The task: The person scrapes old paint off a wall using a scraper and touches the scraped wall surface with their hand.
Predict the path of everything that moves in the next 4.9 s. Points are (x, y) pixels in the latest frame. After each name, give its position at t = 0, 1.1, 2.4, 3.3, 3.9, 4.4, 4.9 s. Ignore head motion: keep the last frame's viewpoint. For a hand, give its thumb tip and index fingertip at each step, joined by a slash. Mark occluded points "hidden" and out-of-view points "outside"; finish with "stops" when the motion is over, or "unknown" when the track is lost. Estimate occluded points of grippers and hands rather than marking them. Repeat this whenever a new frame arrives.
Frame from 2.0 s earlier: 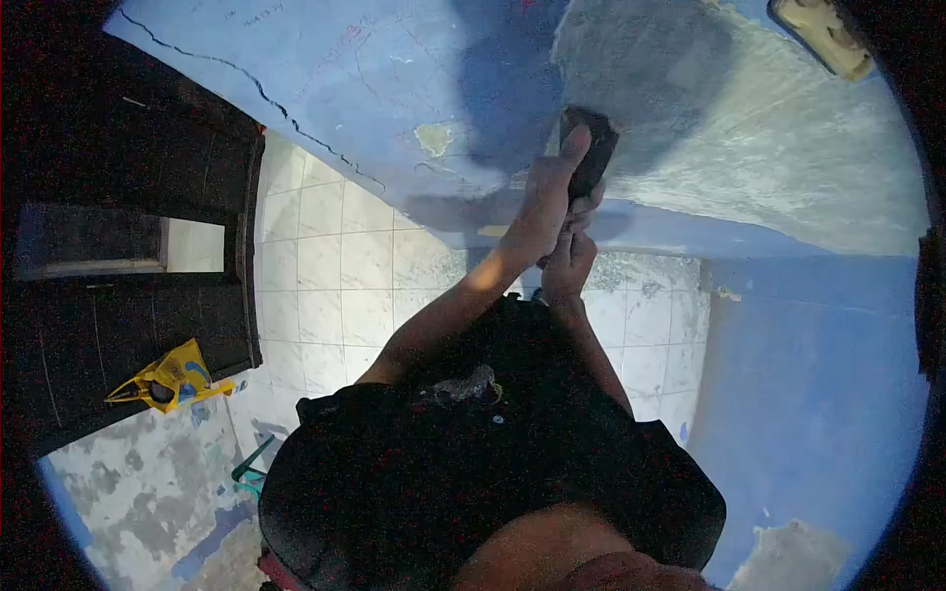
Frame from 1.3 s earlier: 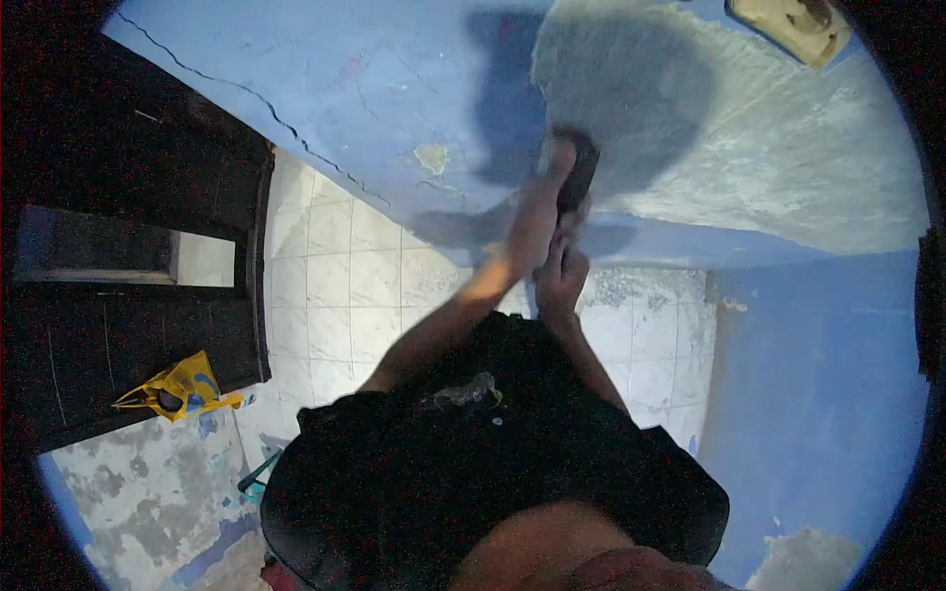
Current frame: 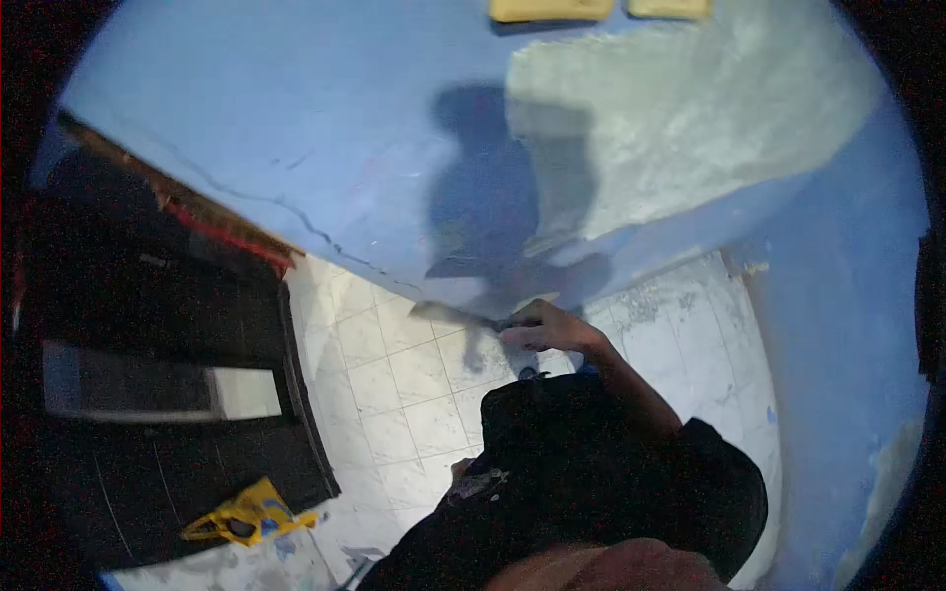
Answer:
metal paint scraper with dark handle: (473, 319) (658, 386) (744, 125) (706, 206) (586, 267) (574, 250) (571, 256)
left hand: (477, 457)/(474, 460) (443, 326)/(415, 348) (524, 114)/(489, 73) (559, 299)/(544, 283) (543, 286)/(564, 267) (552, 218)/(588, 242) (552, 231)/(581, 262)
right hand: (501, 338)/(513, 342) (653, 392)/(654, 403) (754, 165)/(738, 180) (722, 246)/(706, 266) (604, 309)/(603, 298) (576, 290)/(581, 302) (573, 293)/(572, 309)

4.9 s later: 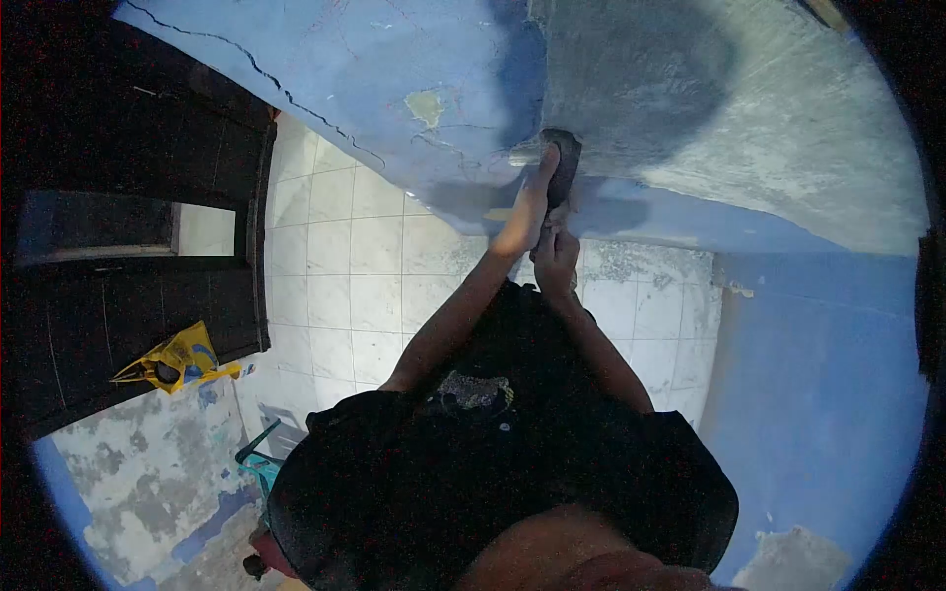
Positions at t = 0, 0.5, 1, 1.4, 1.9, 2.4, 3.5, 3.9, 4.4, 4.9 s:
metal paint scraper with dark handle: (559, 185) (561, 181) (562, 178) (563, 179) (562, 180) (563, 176) (569, 168) (577, 146) (574, 156) (582, 150)
left hand: (547, 149)/(567, 196) (550, 148)/(570, 197) (551, 144)/(569, 190) (555, 140)/(570, 185) (556, 141)/(571, 192) (557, 137)/(571, 191) (555, 125)/(571, 181) (561, 96)/(588, 162) (560, 109)/(580, 177) (561, 104)/(586, 167)
right hand: (547, 224)/(539, 240) (551, 219)/(543, 239) (555, 220)/(543, 238) (549, 218)/(541, 224) (550, 216)/(543, 230) (553, 216)/(552, 228) (557, 207)/(553, 227) (562, 194)/(558, 207) (563, 199)/(554, 221) (569, 202)/(563, 219)

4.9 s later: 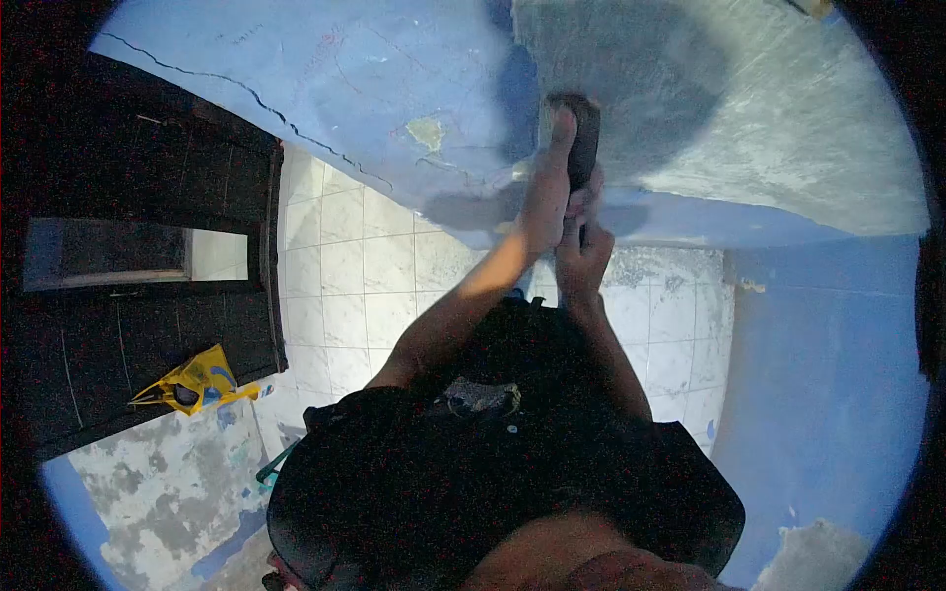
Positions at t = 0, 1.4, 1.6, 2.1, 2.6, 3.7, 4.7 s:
metal paint scraper with dark handle: (581, 163) (568, 185) (563, 189) stops
left hand: (556, 120)/(585, 179) (550, 142)/(589, 182) (549, 152)/(575, 193) (554, 160)/(575, 200) stops
right hand: (572, 213)/(568, 230) (564, 228)/(554, 240) (561, 228)/(557, 248) (562, 242)/(560, 244) (556, 241)/(552, 259) stops

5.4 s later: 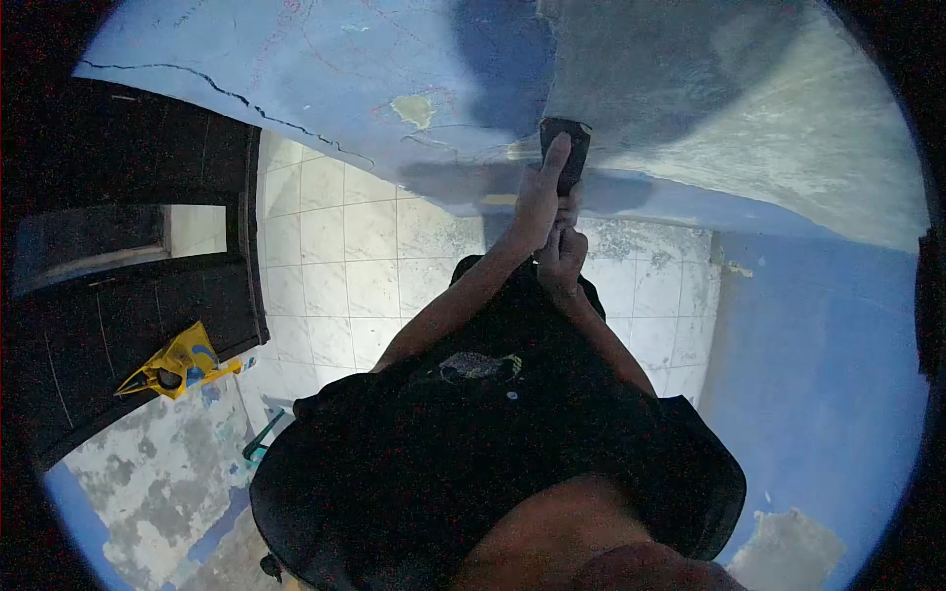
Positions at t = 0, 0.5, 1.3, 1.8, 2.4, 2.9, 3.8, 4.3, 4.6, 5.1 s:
metal paint scraper with dark handle: (566, 174) (565, 174) (566, 176) (565, 175) (566, 167) (554, 192) (550, 198) (563, 196) (567, 182) (567, 174)
left hand: (560, 138)/(570, 188) (558, 130)/(569, 179) (564, 133)/(568, 184) (559, 136)/(568, 183) (562, 130)/(568, 180) (532, 156)/(568, 177) (504, 162)/(531, 167) (551, 152)/(586, 191) (556, 138)/(591, 181) (556, 133)/(579, 189)
right hand: (544, 227)/(542, 229) (552, 216)/(543, 236) (554, 218)/(546, 236) (555, 217)/(542, 240) (553, 209)/(545, 234) (543, 223)/(538, 246) (542, 224)/(549, 248) (563, 228)/(550, 245) (563, 218)/(548, 233) (557, 217)/(543, 236)

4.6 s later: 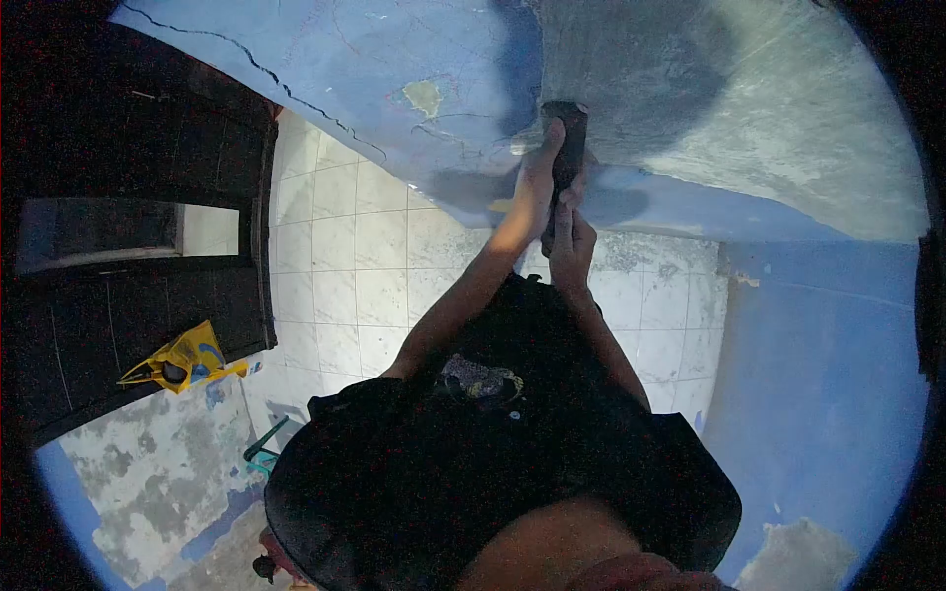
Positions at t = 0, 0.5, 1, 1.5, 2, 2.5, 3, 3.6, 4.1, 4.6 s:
metal paint scraper with dark handle: (565, 167) (565, 160) (566, 160) (567, 157) (569, 155) (567, 152) stops
left hand: (551, 123)/(586, 165) (551, 117)/(575, 171) (552, 124)/(580, 169) (557, 121)/(581, 165) (554, 115)/(584, 160) (550, 114)/(577, 169) (548, 104)/(580, 146) (550, 105)/(585, 133) (547, 105)/(576, 143) (550, 88)/(581, 142)
right hand: (563, 204)/(549, 220) (557, 205)/(545, 224) (555, 208)/(551, 225) (560, 197)/(549, 217) (561, 200)/(558, 209) (558, 201)/(556, 208) (560, 199)/(559, 203) (562, 196)/(559, 192) (558, 193)/(553, 195) (548, 197)/(538, 203)

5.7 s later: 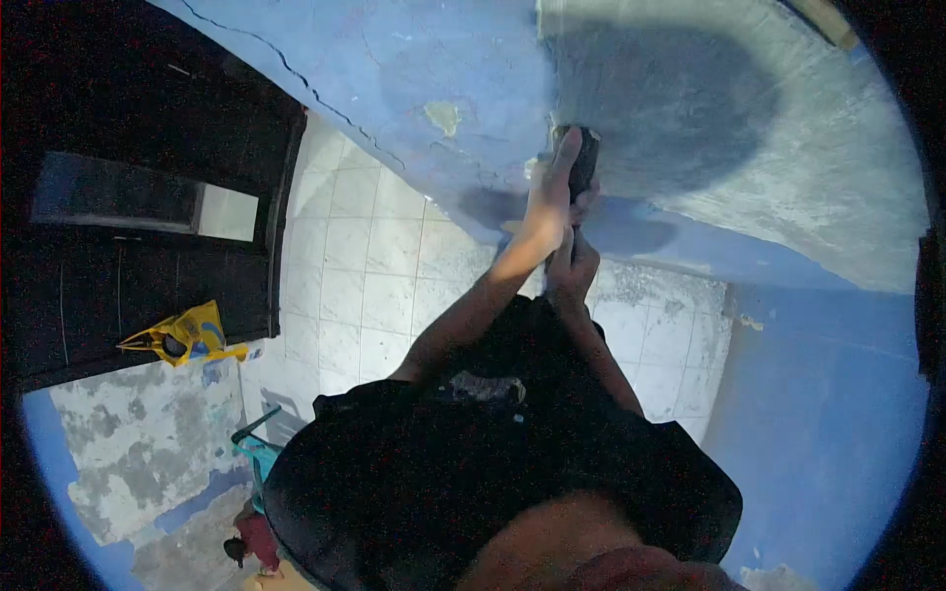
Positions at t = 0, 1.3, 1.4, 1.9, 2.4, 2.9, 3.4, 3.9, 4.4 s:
metal paint scraper with dark handle: (578, 182) (579, 170) (581, 169) (585, 166) (581, 165) (581, 163) (582, 164) (579, 166) (575, 162)
left hand: (570, 126)/(586, 171) (571, 114)/(597, 160) (573, 117)/(596, 160) (569, 108)/(594, 160) (570, 107)/(596, 156) (568, 101)/(593, 143) (571, 101)/(600, 144) (566, 118)/(595, 158) (566, 107)/(593, 155)

